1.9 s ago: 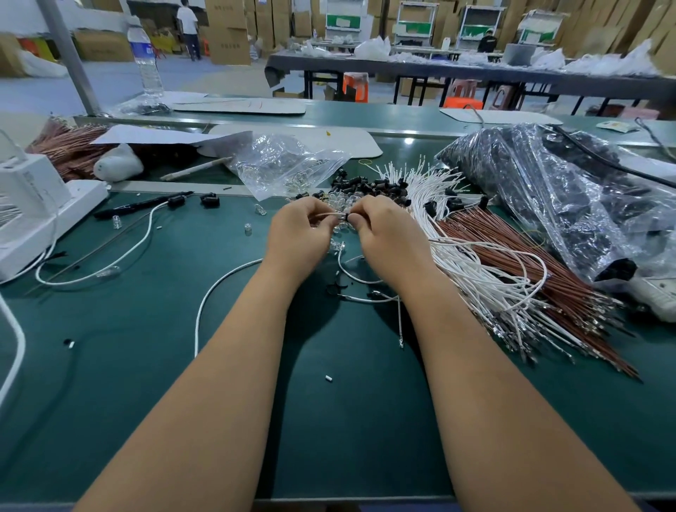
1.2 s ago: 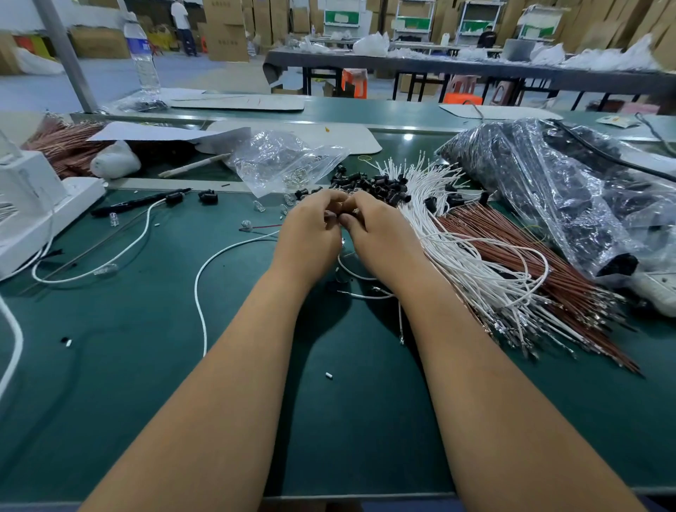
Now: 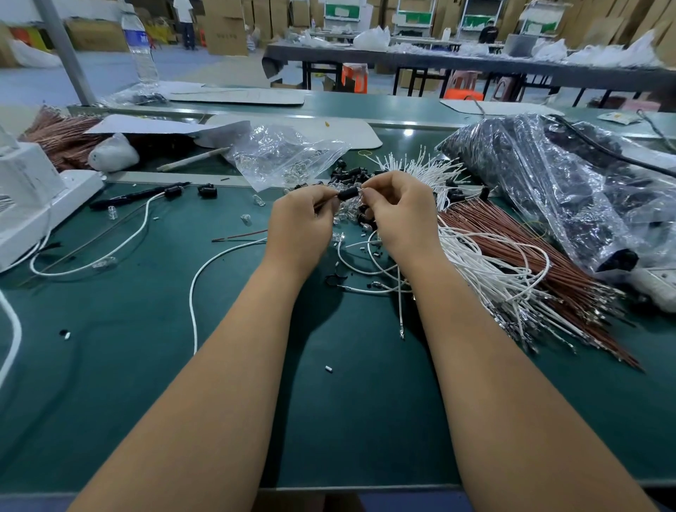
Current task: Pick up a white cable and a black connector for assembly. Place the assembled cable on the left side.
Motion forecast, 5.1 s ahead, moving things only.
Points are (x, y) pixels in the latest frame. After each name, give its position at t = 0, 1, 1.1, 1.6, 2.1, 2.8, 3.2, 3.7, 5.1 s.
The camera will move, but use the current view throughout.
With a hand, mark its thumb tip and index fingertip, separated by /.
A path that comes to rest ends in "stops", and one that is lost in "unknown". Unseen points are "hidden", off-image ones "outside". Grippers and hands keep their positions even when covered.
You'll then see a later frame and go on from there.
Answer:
white cable: (214, 258) (213, 260) (214, 260) (213, 257) (210, 263) (211, 267) (207, 271) (191, 284) (206, 280)
black connector: (348, 193) (351, 196) (350, 196) (354, 197) (345, 195) (346, 189) (349, 192) (302, 178) (348, 200)
brown wire: (260, 231) (260, 230) (261, 230) (265, 242) (256, 239) (256, 247) (251, 250) (230, 264) (246, 254)
left hand: (330, 201)/(340, 201) (338, 202)/(339, 201) (338, 202)/(339, 200) (347, 209)/(349, 215) (334, 203)/(337, 206) (338, 196)/(337, 202) (344, 204)/(344, 205) (295, 191)/(300, 190) (335, 204)/(340, 206)
right hand: (365, 190)/(360, 189) (372, 185)/(365, 191) (364, 191)/(361, 192) (369, 193)/(368, 190) (367, 191)/(360, 190) (359, 193)/(351, 188) (353, 192)/(353, 186) (322, 236)/(316, 213) (365, 191)/(365, 192)

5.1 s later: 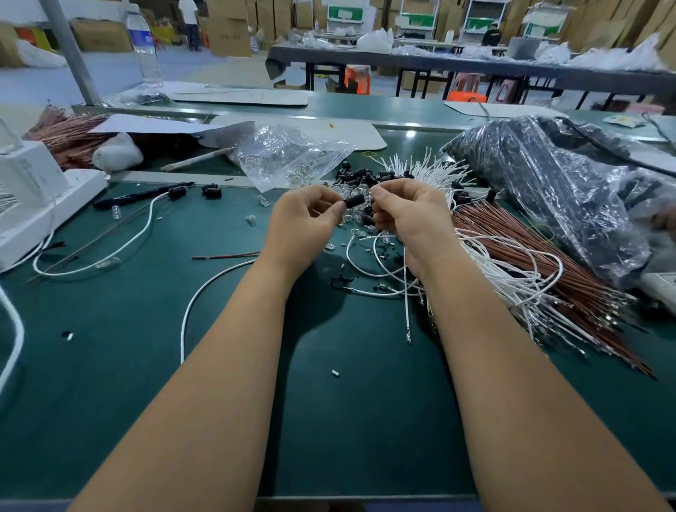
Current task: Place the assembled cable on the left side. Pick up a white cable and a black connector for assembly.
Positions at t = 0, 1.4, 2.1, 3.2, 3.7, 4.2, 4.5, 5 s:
white cable: (210, 281) (205, 283) (204, 286) hidden (209, 265) stops
black connector: (355, 201) (353, 209) (354, 213) (324, 172) (341, 197) (350, 200) (353, 203) (354, 204)
brown wire: (251, 254) (252, 258) (246, 258) (242, 234) (253, 236) stops
left hand: (341, 205)/(346, 207) (340, 210)/(344, 214) (347, 220)/(346, 215) (324, 174)/(325, 171) (325, 199)/(335, 202) (334, 200)/(340, 206) (340, 206)/(343, 206) (343, 208)/(343, 210)
right hand: (372, 192)/(372, 193) (366, 204)/(366, 208) (367, 204)/(365, 208) (372, 194)/(364, 188) (371, 195)/(363, 190) (364, 191)/(363, 202) (367, 196)/(368, 201) (368, 199)/(369, 201)

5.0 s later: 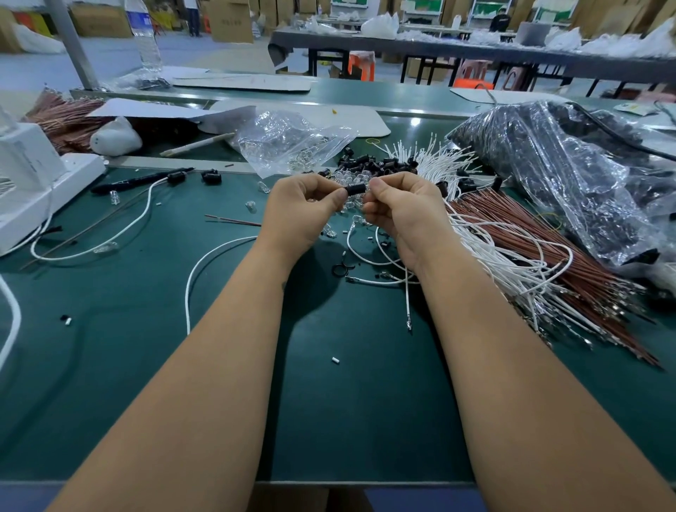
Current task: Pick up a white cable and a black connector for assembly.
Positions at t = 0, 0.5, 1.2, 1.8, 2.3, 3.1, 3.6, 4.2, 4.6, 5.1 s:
white cable: (210, 252) (207, 249) (210, 256) (212, 254) (206, 257) (203, 254) (207, 266) (210, 261) stops
right hand: (370, 184)/(372, 187) (368, 185)/(374, 191) (377, 178)/(380, 185) (371, 185)/(375, 185) (366, 192)/(371, 197) (371, 189)/(371, 196) (368, 177)/(370, 183) (374, 167)/(370, 179) (375, 170)/(376, 180) (369, 178)/(372, 187)

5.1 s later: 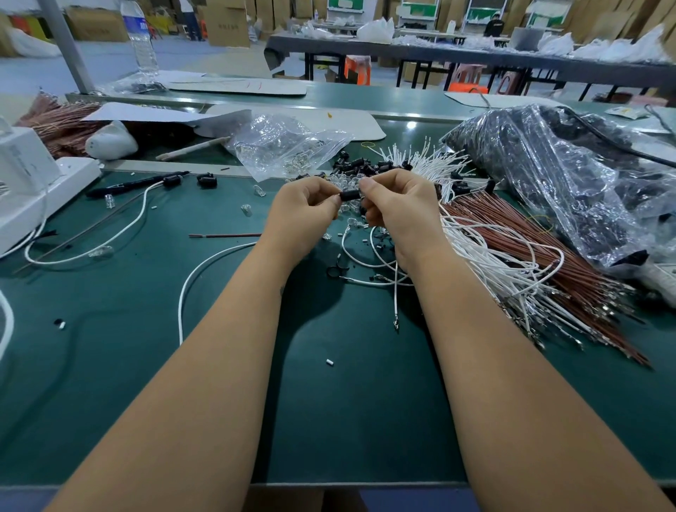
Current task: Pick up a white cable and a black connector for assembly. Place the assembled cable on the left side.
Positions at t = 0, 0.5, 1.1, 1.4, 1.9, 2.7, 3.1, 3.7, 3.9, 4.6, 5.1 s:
white cable: (204, 263) (201, 265) (202, 267) (201, 267) (200, 269) (202, 255) (203, 248) (202, 251) (200, 251) (202, 255) (199, 245)
black connector: (350, 195) (354, 197) (353, 194) (356, 193) (336, 176) (336, 166) (342, 188) (344, 192) (343, 192) (348, 195) (346, 198)
brown wire: (252, 234) (251, 239) (248, 241) (250, 242) (239, 244) (247, 233) stops
left hand: (336, 197)/(344, 198) (343, 200)/(346, 206) (344, 194)/(345, 201) (346, 195)/(347, 203) (325, 185)/(332, 190) (339, 167)/(345, 160) (328, 192)/(337, 193) (328, 194)/(338, 195) (328, 195)/(336, 196) (336, 195)/(341, 198) (337, 195)/(339, 201)
right hand: (363, 181)/(366, 190) (363, 183)/(367, 197) (363, 182)/(367, 195) (365, 181)/(369, 191) (385, 178)/(385, 177) (362, 198)/(359, 188) (367, 184)/(359, 180) (367, 188)/(364, 187) (367, 188)/(363, 188) (361, 194)/(359, 192) (358, 194)/(359, 199)

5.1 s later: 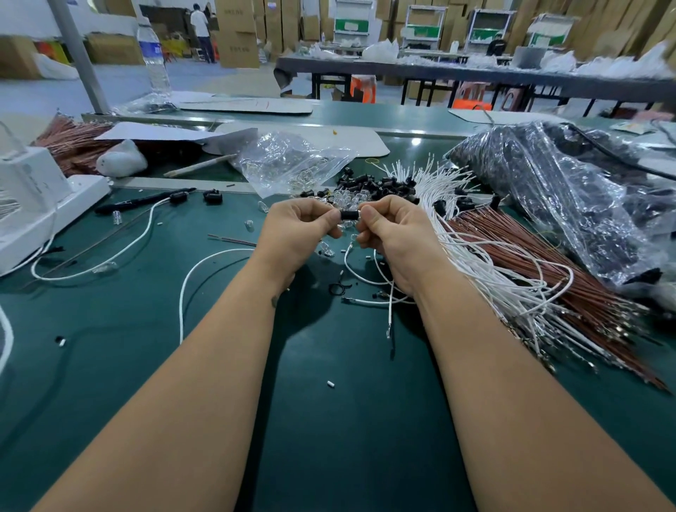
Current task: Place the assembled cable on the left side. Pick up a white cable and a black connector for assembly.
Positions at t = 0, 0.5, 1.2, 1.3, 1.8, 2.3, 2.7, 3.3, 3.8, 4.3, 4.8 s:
white cable: (202, 261) (206, 262) (216, 272) (215, 274) (211, 274) (222, 304) (219, 304) (201, 283) (124, 236) (88, 256) (88, 256)
black connector: (350, 214) (349, 211) (353, 185) (356, 188) (358, 198) (376, 197) (379, 200) (363, 192) (271, 164) (200, 186) (200, 186)
brown wire: (251, 244) (253, 239) (260, 247) (260, 247) (257, 247) (265, 279) (270, 280) (257, 254) (227, 164) (119, 222) (119, 222)
white cable: hidden hidden hidden hidden hidden hidden hidden hidden hidden (567, 266) (579, 274)
left hand: (340, 211)/(342, 218) (341, 208)/(342, 216) (344, 190)/(350, 204) (347, 193)/(352, 205) (348, 208)/(355, 211) (366, 212)/(369, 214) (367, 215)/(369, 221) (351, 196)/(355, 211) (214, 167)/(218, 187) (298, 176)/(307, 170) (349, 219)/(363, 215)
right hand: (362, 210)/(362, 215) (358, 207)/(361, 214) (359, 185)/(357, 170) (365, 184)/(359, 174) (371, 188)/(361, 190) (383, 183)/(347, 192) (377, 188)/(367, 205) (382, 169)/(357, 190) (378, 184)/(381, 159) (432, 200)/(417, 187) (424, 217)/(440, 230)

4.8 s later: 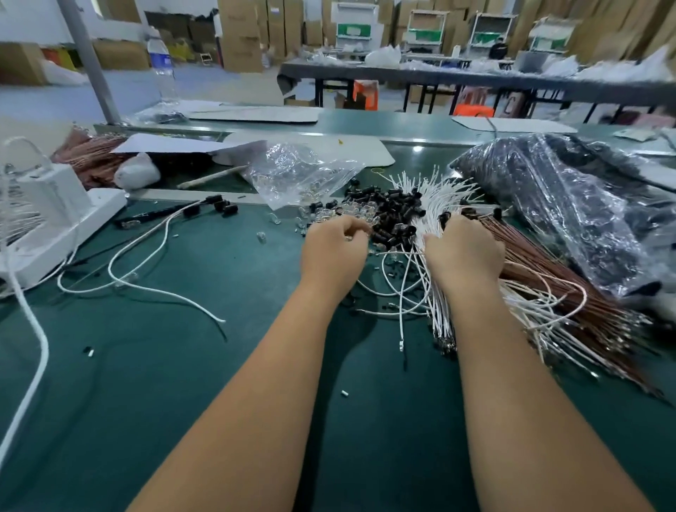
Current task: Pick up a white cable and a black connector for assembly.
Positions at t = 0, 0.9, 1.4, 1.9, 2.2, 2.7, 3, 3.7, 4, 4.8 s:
white cable: (581, 288) (568, 255) (589, 282) (589, 268) (590, 272) (579, 284) (580, 294) stops
black connector: hidden hidden hidden hidden hidden (358, 220) (349, 216) (347, 211) (352, 212) (354, 214)
left hand: (357, 232)/(371, 228) (365, 199)/(370, 211) (360, 213)/(365, 214) (363, 234)/(359, 217) (352, 228)/(354, 220) (349, 223)/(359, 201) (347, 214)/(348, 204) (349, 218)/(346, 201) (351, 216)/(347, 206) (356, 225)/(353, 205)
right hand: (430, 230)/(445, 243) (409, 195)/(411, 202) (368, 212)/(366, 197) (383, 235)/(387, 239) (397, 241)/(391, 238) (382, 214)/(378, 206) (367, 216)/(363, 211) (367, 227)/(358, 223) (369, 228)/(357, 226) (378, 217)/(371, 218)

